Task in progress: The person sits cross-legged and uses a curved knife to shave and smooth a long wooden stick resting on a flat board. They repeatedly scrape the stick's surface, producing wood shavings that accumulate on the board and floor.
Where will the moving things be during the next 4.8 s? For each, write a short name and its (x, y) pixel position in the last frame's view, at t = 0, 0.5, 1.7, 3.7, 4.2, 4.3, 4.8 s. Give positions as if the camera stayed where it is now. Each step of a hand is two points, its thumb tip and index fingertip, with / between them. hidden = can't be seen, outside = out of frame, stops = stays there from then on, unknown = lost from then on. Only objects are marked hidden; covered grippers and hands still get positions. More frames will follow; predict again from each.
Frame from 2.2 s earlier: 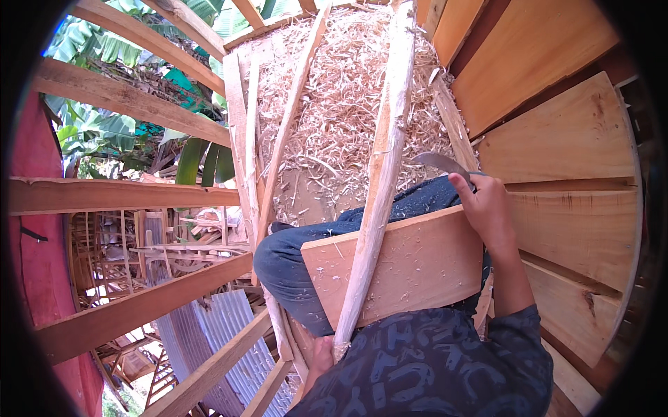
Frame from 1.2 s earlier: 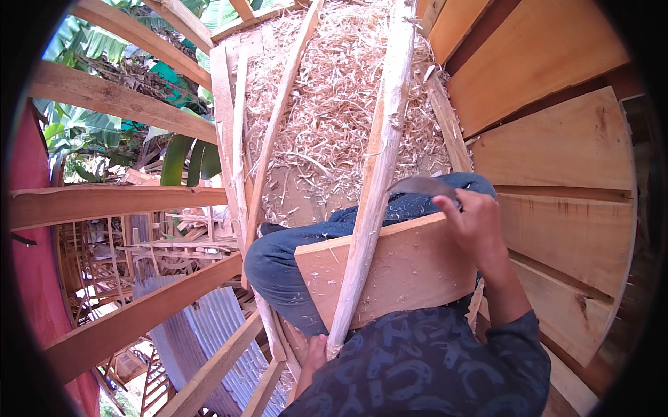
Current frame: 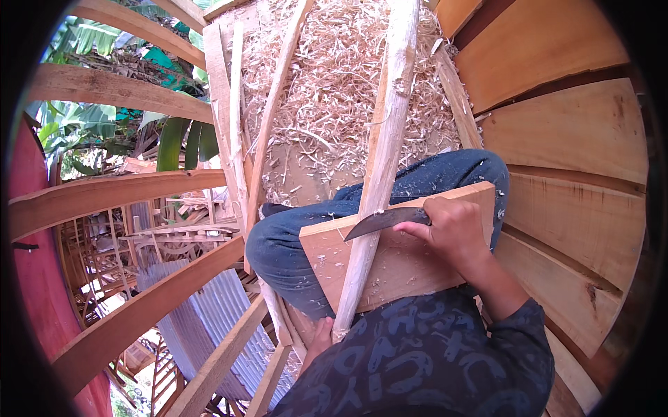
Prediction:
curved knife: (395, 218) (394, 206) (484, 124) (419, 152) (414, 147) (435, 104) (429, 83)
long thick pale wooden stick: hidden hidden (379, 147) (409, 137) (413, 135) (417, 133) (422, 135)
right hand: (396, 232)/(434, 223) (393, 219)/(438, 207) (481, 141)/(492, 163) (420, 158)/(454, 159) (418, 153)/(452, 155) (430, 121)/(463, 128) (424, 113)/(458, 121)

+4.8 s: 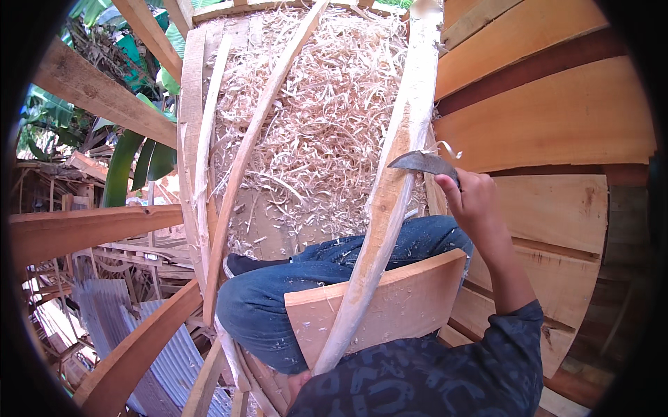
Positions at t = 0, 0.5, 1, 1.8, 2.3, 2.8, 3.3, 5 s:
curved knife: (432, 165) (390, 241) (438, 170) (491, 245) (473, 242) (444, 269) (420, 224) (406, 226)
long thick pale wooden stick: (390, 194) (404, 196) (401, 192) (402, 192) (360, 198) (344, 201) (366, 219) (373, 266)
flat wooden board: (376, 308) (376, 308) (376, 308) (374, 302) (363, 305) (367, 321) (374, 318) (374, 318)
left hand: (305, 371)/(314, 381) (306, 373)/(313, 383) (306, 372)/(311, 383) (305, 362)/(310, 369) (298, 383)/(307, 362) (305, 403)/(295, 382) (295, 395)/(275, 389) unknown
right hand: (424, 196)/(449, 203) (416, 221)/(442, 222) (440, 188)/(453, 201) (460, 249)/(470, 267) (446, 249)/(455, 267) (448, 276)/(454, 280) (393, 258)/(409, 261) (380, 260)/(401, 265)

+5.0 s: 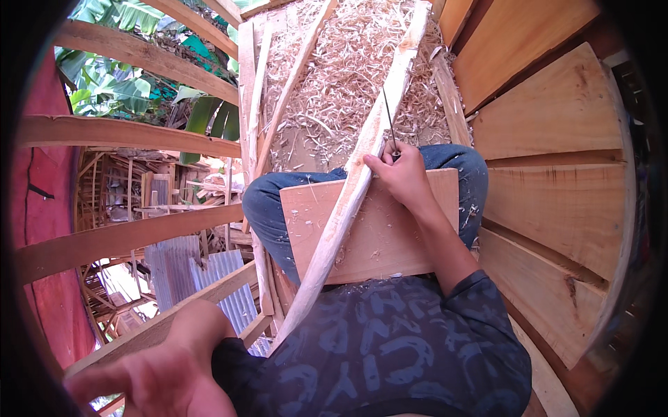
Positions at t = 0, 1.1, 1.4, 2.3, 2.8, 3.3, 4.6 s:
curved knife: (391, 129) (368, 201) (359, 213) (383, 182) (440, 145) (381, 189) (406, 169)
long thick pale wooden stick: (363, 164) (362, 173) (363, 174) (372, 170) stops
left hand: outside (326, 306)/(307, 308) (329, 305)/(313, 306) (333, 302)/(316, 302) (334, 300)/(319, 299) stops
right hand: (370, 159)/(393, 168) (377, 215)/(395, 219) (370, 228)/(396, 230) (395, 194)/(416, 200) (441, 165)/(457, 181) (398, 197)/(423, 205) (417, 181)/(439, 192)

